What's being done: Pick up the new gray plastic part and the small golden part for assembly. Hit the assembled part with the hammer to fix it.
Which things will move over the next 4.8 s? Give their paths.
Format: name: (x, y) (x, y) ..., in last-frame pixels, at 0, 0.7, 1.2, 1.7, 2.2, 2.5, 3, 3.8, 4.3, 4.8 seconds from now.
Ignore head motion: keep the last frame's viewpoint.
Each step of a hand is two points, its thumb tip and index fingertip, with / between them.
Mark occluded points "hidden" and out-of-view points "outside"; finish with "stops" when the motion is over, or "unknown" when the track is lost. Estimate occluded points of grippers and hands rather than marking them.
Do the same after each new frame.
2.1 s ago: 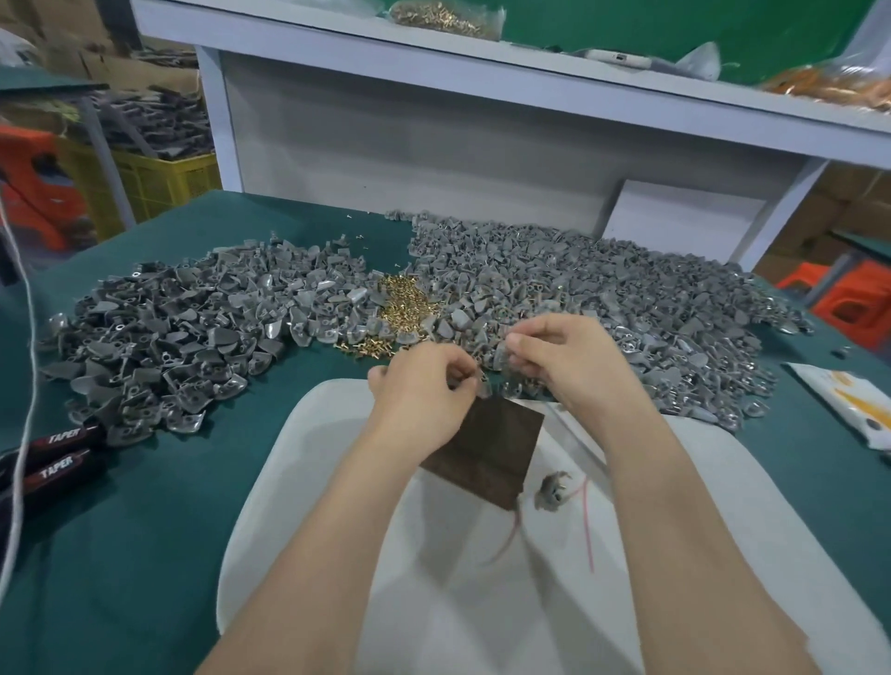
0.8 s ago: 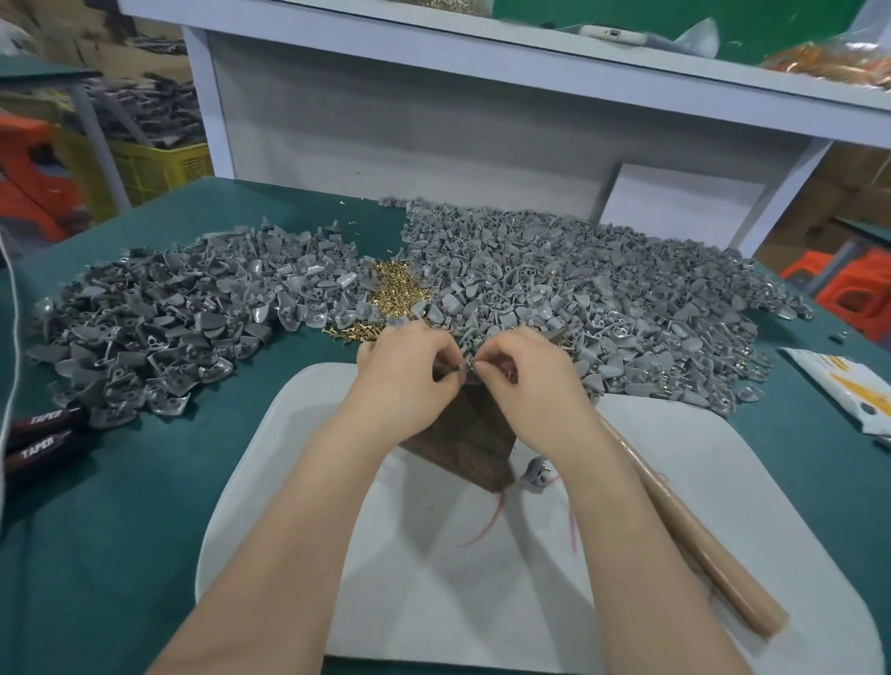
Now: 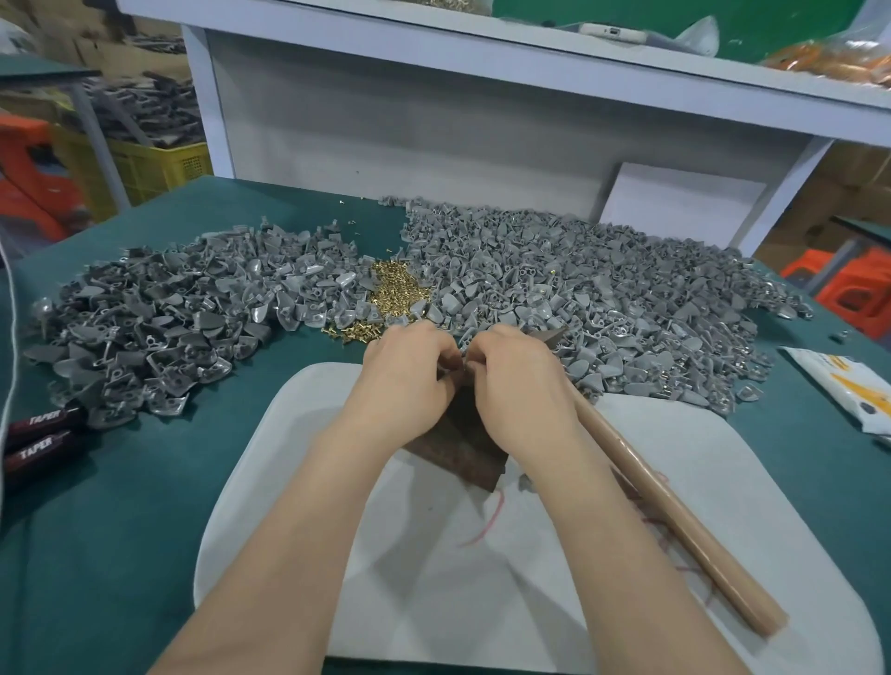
wooden-handled hammer: (651, 487) (651, 487) (651, 487) (651, 487) (654, 490) (651, 448) (641, 403) (653, 466) (657, 449) (657, 449)
gray plastic part: (461, 369) (463, 370) (464, 372) (470, 369) (461, 367) (451, 364) (451, 363) (452, 364) (454, 348) hidden
left hand: (460, 365)/(462, 367) (460, 365)/(460, 374) (462, 364)/(459, 372) (459, 366)/(458, 373) (450, 367)/(445, 373) (438, 361)/(434, 370) (433, 359)/(422, 381) (435, 361)/(430, 384) (448, 345)/(453, 345) (339, 289)/(332, 263)
right hand: (480, 354)/(470, 358) (471, 363)/(461, 361) (476, 364)/(469, 363) (514, 333)/(499, 333) (550, 370)/(562, 396) (536, 344)/(534, 317) (551, 297)/(559, 238) (540, 348)/(543, 328) (502, 341)/(505, 314) (474, 304)/(475, 270)

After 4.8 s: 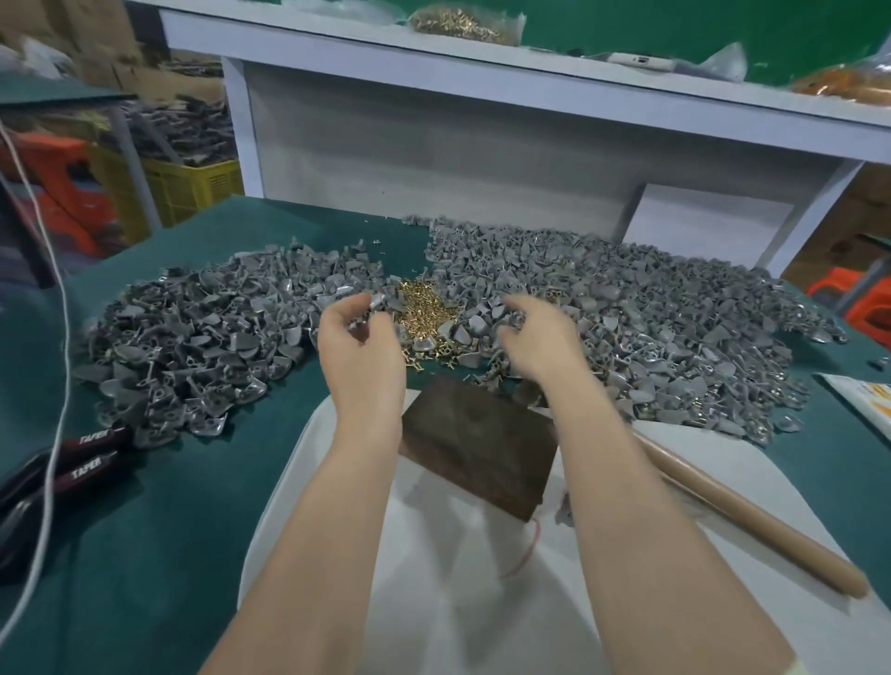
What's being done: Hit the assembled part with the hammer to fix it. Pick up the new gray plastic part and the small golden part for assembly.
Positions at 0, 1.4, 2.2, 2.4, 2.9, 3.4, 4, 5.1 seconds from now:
gray plastic part: (377, 302) (373, 299) (371, 298) (370, 298) (371, 297) (373, 299) (388, 308) (515, 408)
left hand: (375, 314)/(368, 289) (368, 309)/(364, 288) (370, 313)/(367, 289) (366, 313)/(364, 292) (364, 316)/(364, 296) (371, 316)/(372, 293) (389, 308)/(393, 304) (510, 397)/(501, 399)
right hand: (502, 327)/(503, 293) (496, 315)/(489, 275) (524, 296)/(526, 241) (456, 338)/(423, 322) (478, 312)/(472, 291) (430, 327)/(429, 323) (433, 372)/(444, 360) (523, 384)/(519, 379)

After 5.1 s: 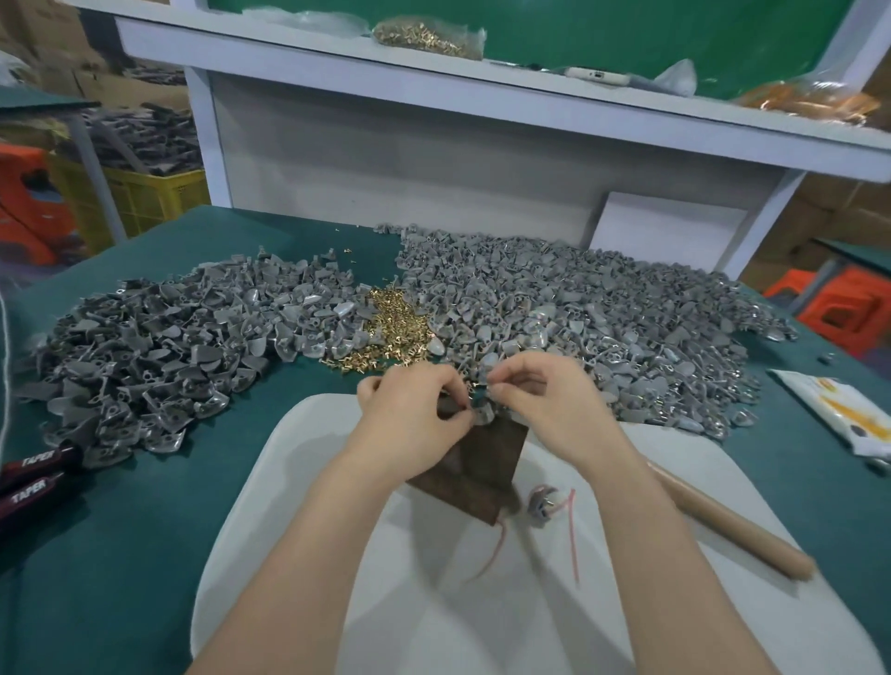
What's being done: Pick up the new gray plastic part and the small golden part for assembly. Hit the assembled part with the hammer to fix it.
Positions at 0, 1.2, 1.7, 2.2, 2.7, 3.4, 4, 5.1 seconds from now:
wooden-handled hammer: (668, 486) (668, 486) (668, 486) (668, 486) (668, 486) (668, 486) (670, 492) (654, 429)
gray plastic part: (482, 413) (476, 412) (469, 411) (470, 408) (470, 409) (469, 408) (464, 402) (457, 397)
left hand: (477, 402)/(467, 405) (477, 413)/(476, 403) (471, 414)/(473, 411) (477, 410)/(472, 414) (473, 410)/(470, 412) (473, 408)/(468, 416) (460, 404)/(451, 411) (452, 401)/(443, 422)
right hand: (490, 390)/(485, 385) (481, 403)/(480, 410) (475, 410)/(471, 408) (475, 400)/(469, 403) (477, 396)/(476, 399) (475, 392)/(469, 395) (546, 405)/(566, 409) (554, 339)/(557, 285)

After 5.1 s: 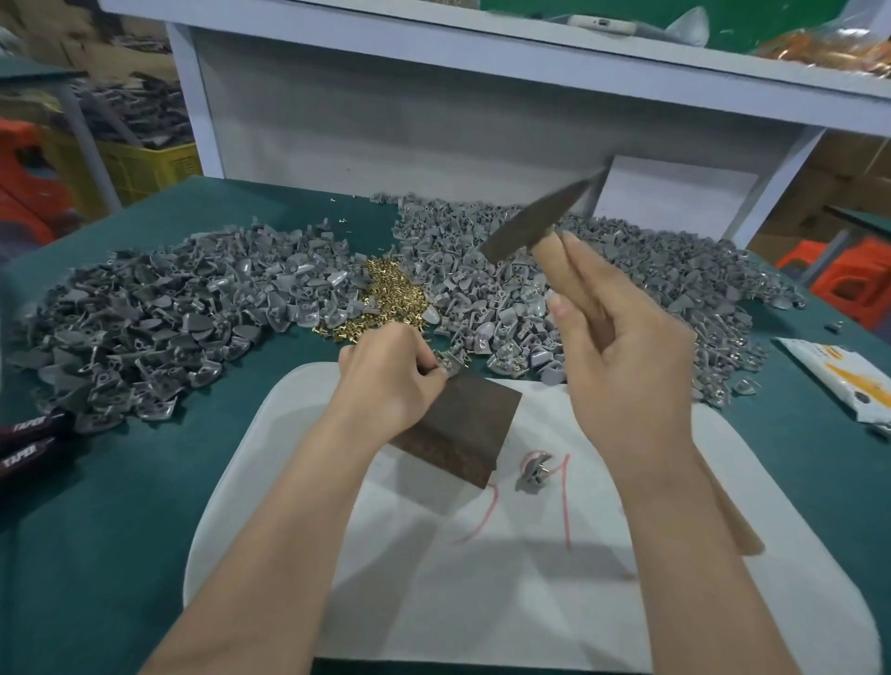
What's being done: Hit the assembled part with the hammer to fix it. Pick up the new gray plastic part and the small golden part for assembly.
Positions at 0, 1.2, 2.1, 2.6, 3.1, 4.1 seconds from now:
wooden-handled hammer: (647, 390) (647, 466) stops
gray plastic part: hidden hidden hidden (353, 286) (317, 273) (459, 357)
left hand: (444, 367)/(435, 388) (452, 352)/(459, 348) (303, 306)/(299, 286) (350, 284)/(354, 278) (313, 274)/(313, 275) (465, 354)/(469, 350)
right hand: (546, 300)/(550, 243) (461, 357)/(454, 361) (385, 320)/(377, 319) (354, 298)/(346, 256) (375, 344)/(378, 341) (472, 351)/(462, 328)

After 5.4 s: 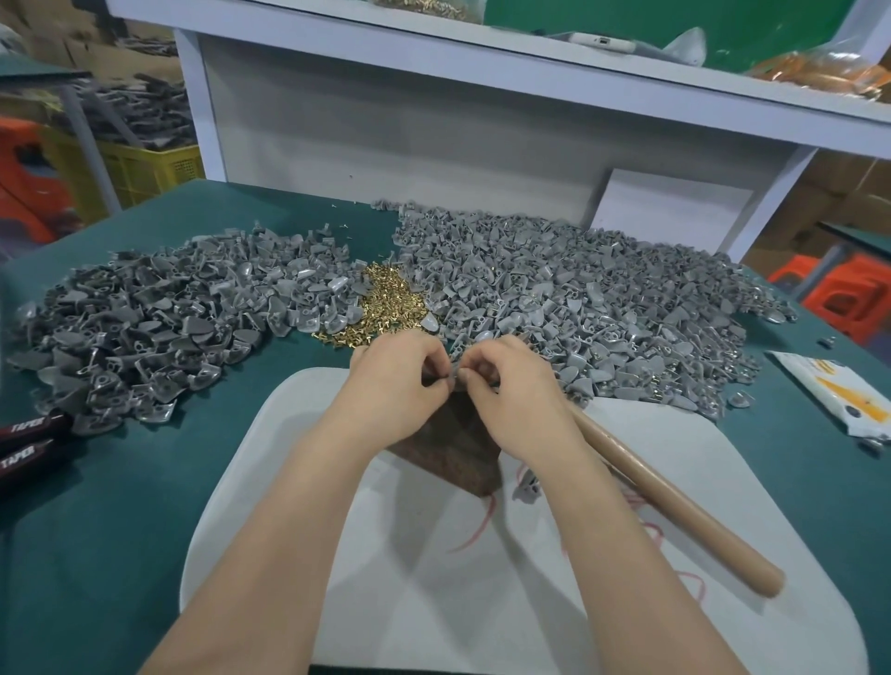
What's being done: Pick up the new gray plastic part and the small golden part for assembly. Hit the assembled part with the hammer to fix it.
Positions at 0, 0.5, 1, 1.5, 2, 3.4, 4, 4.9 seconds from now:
wooden-handled hammer: (646, 482) (646, 482) (646, 482) (646, 482) (646, 482) (629, 464) (653, 432) (646, 452)
left hand: (452, 378)/(453, 383) (459, 376)/(450, 382) (454, 376)/(450, 378) (454, 376)/(450, 378) (448, 372)/(451, 377) (452, 372)/(450, 381) (443, 377)/(436, 387) (440, 374)/(430, 389)
right hand: (460, 368)/(455, 372) (465, 371)/(461, 377) (467, 365)/(456, 366) (475, 365)/(459, 364) (473, 366)/(457, 358) (519, 369)/(550, 388) (547, 328)/(547, 279) (503, 379)/(479, 335)

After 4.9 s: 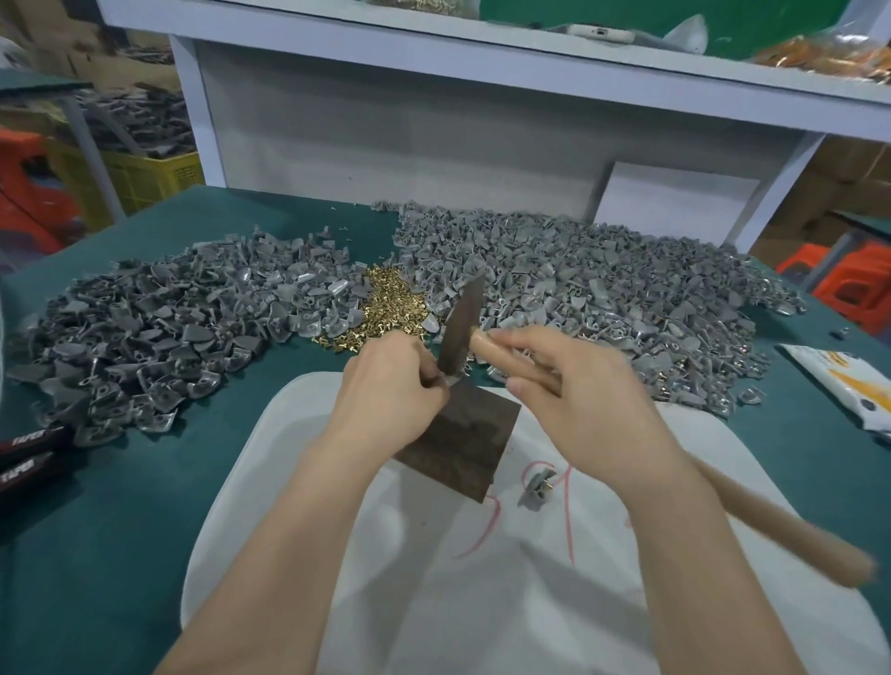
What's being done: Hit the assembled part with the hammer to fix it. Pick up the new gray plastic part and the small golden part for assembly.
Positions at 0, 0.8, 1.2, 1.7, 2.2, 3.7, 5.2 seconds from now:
gray plastic part: (451, 379) (452, 354) hidden hidden hidden hidden hidden
gray plastic part: hidden hidden (326, 282) (305, 297) (359, 299) (469, 383) (457, 387)
left hand: (442, 376)/(432, 392) (445, 348)/(449, 345) (317, 298)/(314, 272) (300, 314)/(295, 291) (344, 293)/(350, 287) (465, 373)/(468, 370) (429, 350)/(438, 354)
right hand: (505, 380)/(480, 336) (452, 354)/(445, 352) (408, 292)/(402, 254) (367, 300)/(358, 302) (378, 303)/(361, 296) (497, 366)/(483, 357) (489, 363)/(472, 347)

